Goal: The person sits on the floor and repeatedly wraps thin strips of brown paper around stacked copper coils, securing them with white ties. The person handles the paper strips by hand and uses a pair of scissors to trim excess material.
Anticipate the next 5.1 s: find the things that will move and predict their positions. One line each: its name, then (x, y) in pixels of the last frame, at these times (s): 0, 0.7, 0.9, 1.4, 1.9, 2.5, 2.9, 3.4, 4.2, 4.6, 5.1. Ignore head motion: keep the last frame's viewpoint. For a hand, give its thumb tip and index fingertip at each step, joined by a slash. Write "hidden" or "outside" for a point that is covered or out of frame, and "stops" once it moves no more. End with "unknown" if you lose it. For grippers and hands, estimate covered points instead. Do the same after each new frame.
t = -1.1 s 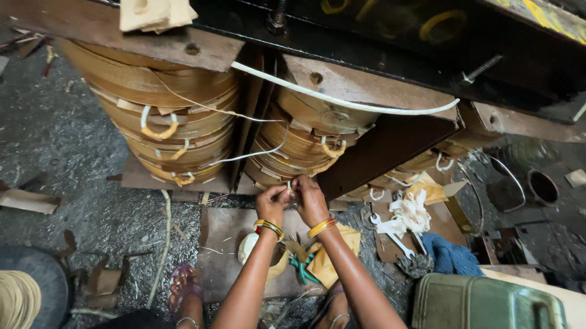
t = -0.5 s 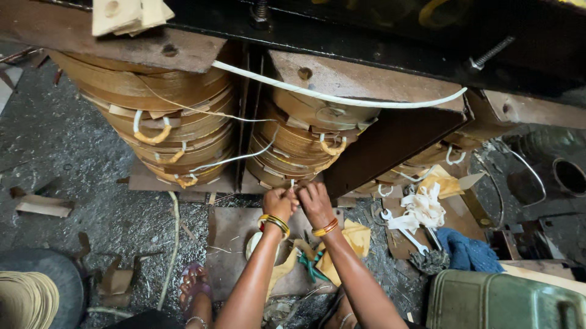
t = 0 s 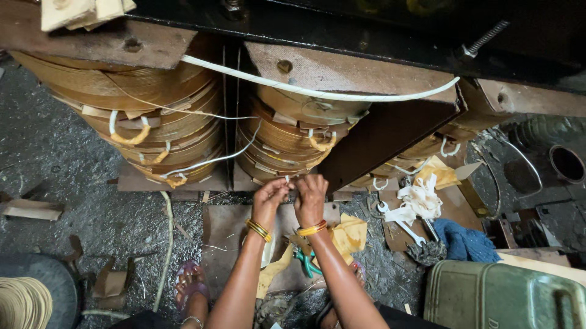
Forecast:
wide brown paper strip: (274, 271) (274, 271) (274, 271) (274, 271) (274, 271) (274, 271) (274, 271) (385, 271) (480, 300) outside outside
crumpled yellow-brown paper sheet: (346, 238) (346, 238) (346, 238) (346, 238) (346, 238) (346, 238) (346, 238) (351, 250) (377, 256) (391, 274) (418, 307)
left hand: (284, 189)/(287, 182) (293, 179)/(293, 178) (291, 177)/(290, 177) (288, 185)/(287, 180) (286, 184)/(287, 181) (285, 184)/(282, 185) (270, 204)/(278, 205) (355, 259)/(366, 222) (376, 250)/(375, 245) (386, 230)/(380, 242) (405, 270)/(422, 243)
right hand: (300, 192)/(295, 183) (313, 189)/(317, 178) (298, 195)/(300, 183) (293, 187)/(291, 184) (308, 191)/(310, 183) (305, 226)/(308, 210) (283, 263)/(278, 256) (363, 258)/(359, 256) (468, 277)/(473, 255) (544, 327)/(538, 316) outside/(526, 319)

